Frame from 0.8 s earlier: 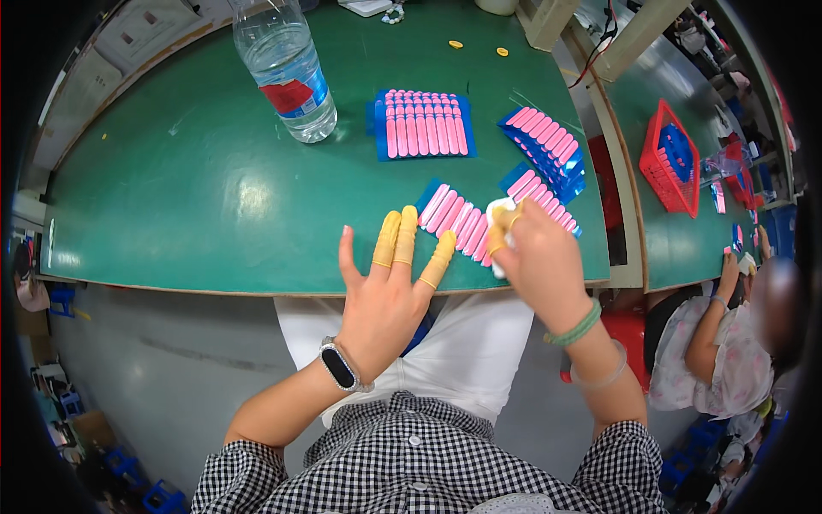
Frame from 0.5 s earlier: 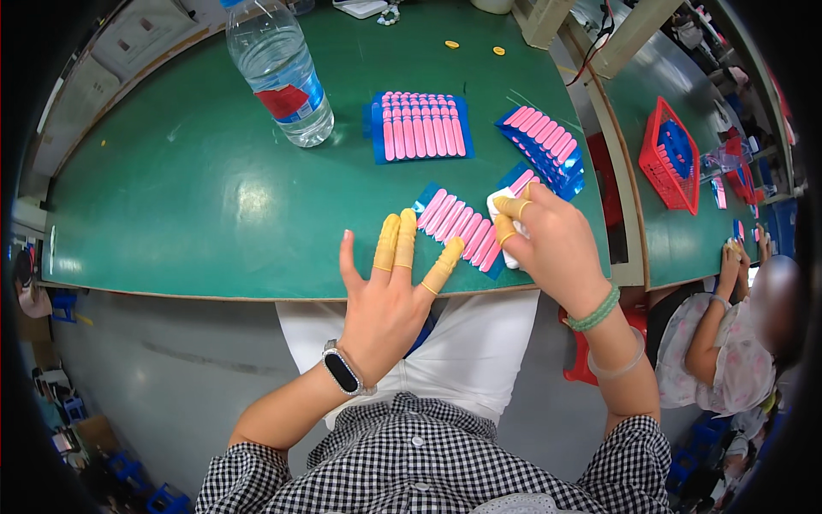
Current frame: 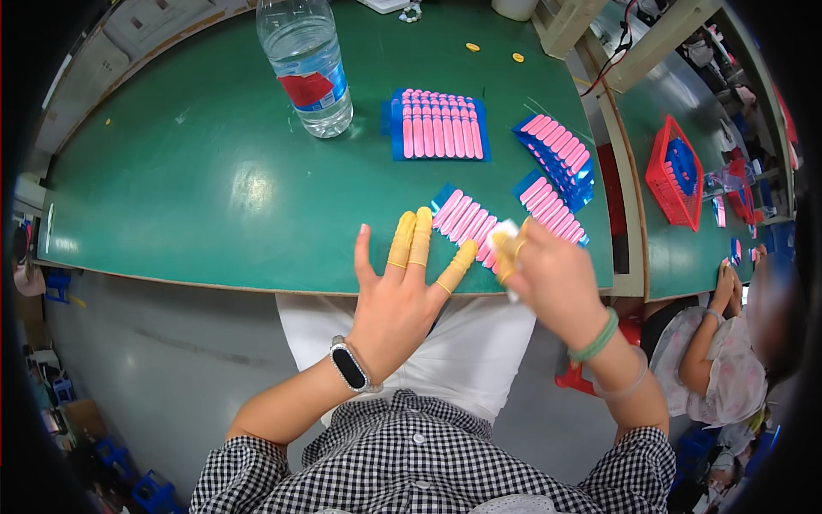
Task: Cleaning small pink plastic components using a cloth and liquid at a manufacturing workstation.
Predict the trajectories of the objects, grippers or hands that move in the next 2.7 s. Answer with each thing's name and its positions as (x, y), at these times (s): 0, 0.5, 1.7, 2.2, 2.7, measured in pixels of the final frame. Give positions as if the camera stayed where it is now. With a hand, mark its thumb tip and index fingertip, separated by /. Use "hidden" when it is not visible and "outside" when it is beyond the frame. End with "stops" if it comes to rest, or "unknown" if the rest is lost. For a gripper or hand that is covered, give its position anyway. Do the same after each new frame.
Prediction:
white cleaning cloth: (507, 247) (521, 229) (591, 333) (583, 324) (479, 238)
blue strip of pink plastic components: (470, 227) (472, 228) (585, 173) (554, 140) (554, 140)
blue strip of pink plastic components: (442, 139) (442, 139) (442, 139) (438, 139) (445, 235)
left hand: (438, 286)/(464, 248) (443, 290)/(473, 256) (553, 230)/(567, 182) (431, 186)/(427, 139) (450, 329)/(459, 269)
right hand: (503, 267)/(518, 262) (515, 269)/(524, 261) (597, 321)/(598, 305) (589, 311)/(588, 295) (474, 226)/(469, 202)

